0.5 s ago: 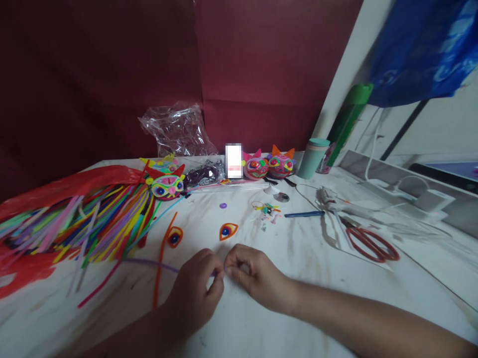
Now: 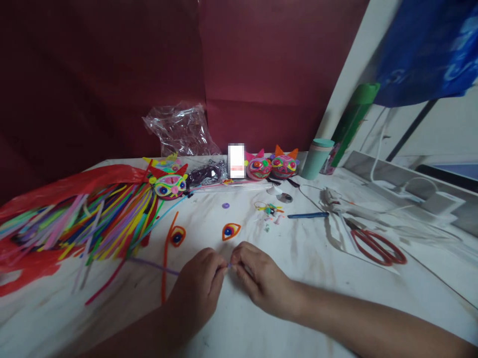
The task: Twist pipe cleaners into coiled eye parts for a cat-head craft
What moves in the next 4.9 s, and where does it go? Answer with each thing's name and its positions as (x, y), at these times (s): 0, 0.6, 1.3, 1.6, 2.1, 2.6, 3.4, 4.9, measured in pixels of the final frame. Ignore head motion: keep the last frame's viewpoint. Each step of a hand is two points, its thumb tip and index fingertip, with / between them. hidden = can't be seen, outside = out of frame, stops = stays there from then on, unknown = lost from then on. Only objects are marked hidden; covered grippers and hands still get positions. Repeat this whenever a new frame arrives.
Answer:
purple pipe cleaner: (176, 272) (175, 271) (179, 281) (175, 281) (186, 278) (213, 274) (171, 273) (211, 270)
left hand: (221, 266)/(223, 277) (217, 273)/(221, 282) (197, 242)/(198, 251) unknown
right hand: (237, 266)/(235, 275) (228, 268)/(232, 279) (234, 271)/(233, 283) (232, 273)/(230, 284) (233, 272)/(232, 282) (236, 274)/(232, 278) (239, 264)/(234, 270) (230, 261)/(235, 268)

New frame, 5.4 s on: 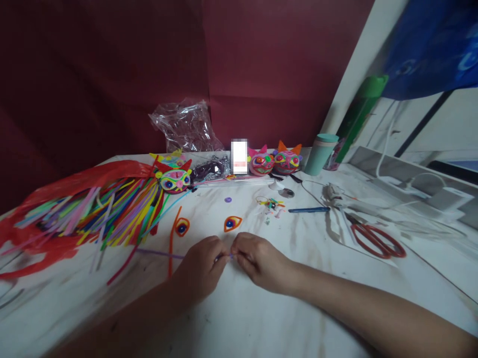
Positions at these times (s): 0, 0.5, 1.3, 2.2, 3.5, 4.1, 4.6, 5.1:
purple pipe cleaner: (220, 258) (222, 251) (219, 254) (183, 256) (226, 251) (225, 253) (227, 255) (224, 250)
right hand: (238, 256)/(234, 265) (235, 246)/(236, 255) (237, 250)/(236, 259) (237, 259)/(234, 267) (237, 251)/(237, 260) (233, 250)/(236, 260) (238, 255)/(235, 265) (232, 249)/(235, 256)

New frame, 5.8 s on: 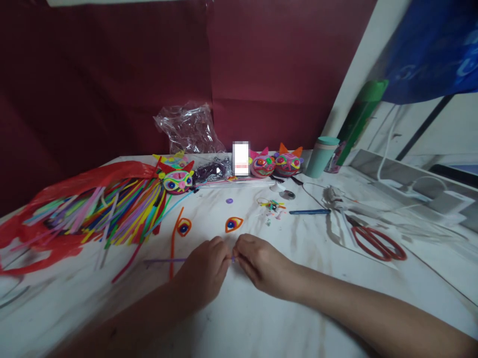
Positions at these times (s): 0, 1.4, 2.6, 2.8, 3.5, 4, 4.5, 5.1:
purple pipe cleaner: (231, 259) (231, 256) (229, 248) (232, 246) (230, 249) (232, 252) (230, 248) (231, 252)
left hand: (226, 258)/(227, 267) (226, 256)/(226, 264) (224, 250)/(224, 259) (226, 251)/(227, 258) (224, 252)/(225, 259) (227, 254)/(227, 263) (223, 248)/(223, 256) (225, 252)/(227, 261)
right hand: (239, 258)/(237, 265) (239, 253)/(236, 261) (232, 249)/(237, 254) (235, 246)/(239, 254) (233, 250)/(237, 256) (240, 253)/(239, 260) (232, 249)/(235, 254) (239, 252)/(239, 261)

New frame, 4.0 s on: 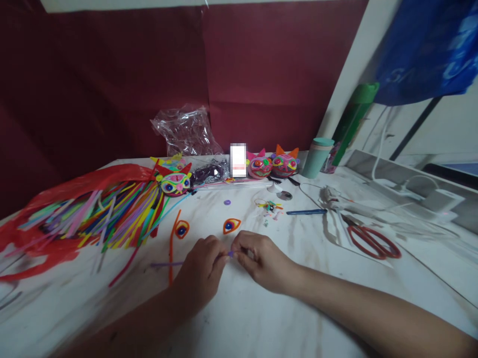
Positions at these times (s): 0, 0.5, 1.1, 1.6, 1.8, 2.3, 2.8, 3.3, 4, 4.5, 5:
purple pipe cleaner: (229, 254) (227, 249) (227, 253) (227, 251) (228, 255) (227, 264) (227, 257) (228, 249) (225, 247) (228, 250) (229, 257)
right hand: (237, 254)/(236, 261) (228, 250)/(232, 255) (236, 253)/(236, 262) (232, 252)/(235, 260) (234, 257)/(234, 264) (236, 264)/(231, 270) (231, 255)/(231, 262) (229, 249)/(233, 258) (228, 251)/(231, 254) (233, 250)/(236, 258) (236, 258)/(230, 264)

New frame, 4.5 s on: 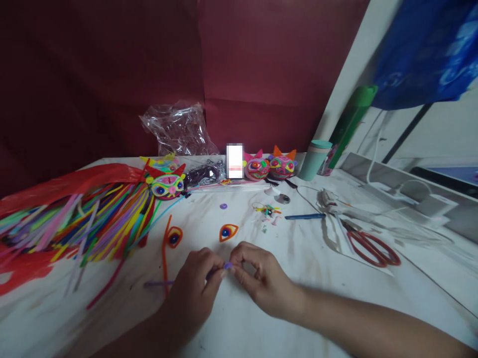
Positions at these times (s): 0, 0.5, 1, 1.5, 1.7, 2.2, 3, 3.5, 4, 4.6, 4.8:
purple pipe cleaner: (226, 266) (228, 273) (226, 268) (227, 265) (227, 270) (223, 265) (228, 276) (229, 265) (228, 274) (227, 266) (228, 266)
left hand: (220, 268)/(220, 278) (219, 273)/(223, 283) (217, 271)/(219, 283) (218, 269)/(221, 279) (220, 271)/(222, 283) (218, 268)/(216, 281) (220, 276)/(221, 287) (222, 270)/(221, 282) (219, 275)/(221, 284) (220, 269)/(219, 280) (220, 270)/(220, 279)
right hand: (233, 266)/(236, 276) (236, 275)/(230, 282) (232, 271)/(234, 280) (234, 266)/(237, 276) (235, 270)/(234, 280) (226, 270)/(231, 276) (233, 276)/(230, 282) (230, 264)/(234, 274) (233, 276)/(233, 282) (229, 266)/(231, 276) (231, 265)/(234, 277)

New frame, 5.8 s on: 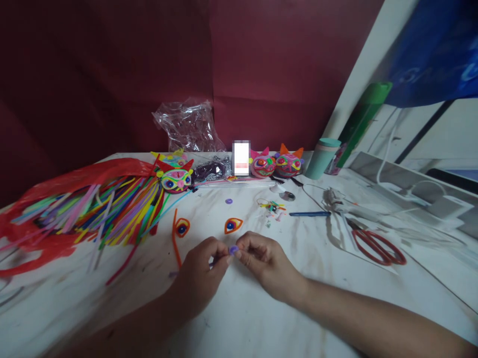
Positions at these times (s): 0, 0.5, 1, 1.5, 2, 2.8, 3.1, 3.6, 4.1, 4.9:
purple pipe cleaner: (233, 250) (232, 259) (233, 248) (233, 261) (233, 251) (230, 249) (235, 248) (233, 260) (231, 249) (233, 261)
right hand: (234, 252)/(239, 261) (233, 261)/(238, 268) (232, 251)/(236, 258) (240, 261)/(239, 270) (232, 252)/(237, 260) (232, 254)/(235, 259) (234, 250)/(239, 259) (240, 261)/(236, 268) (234, 255)/(236, 257) (240, 261)/(239, 270)

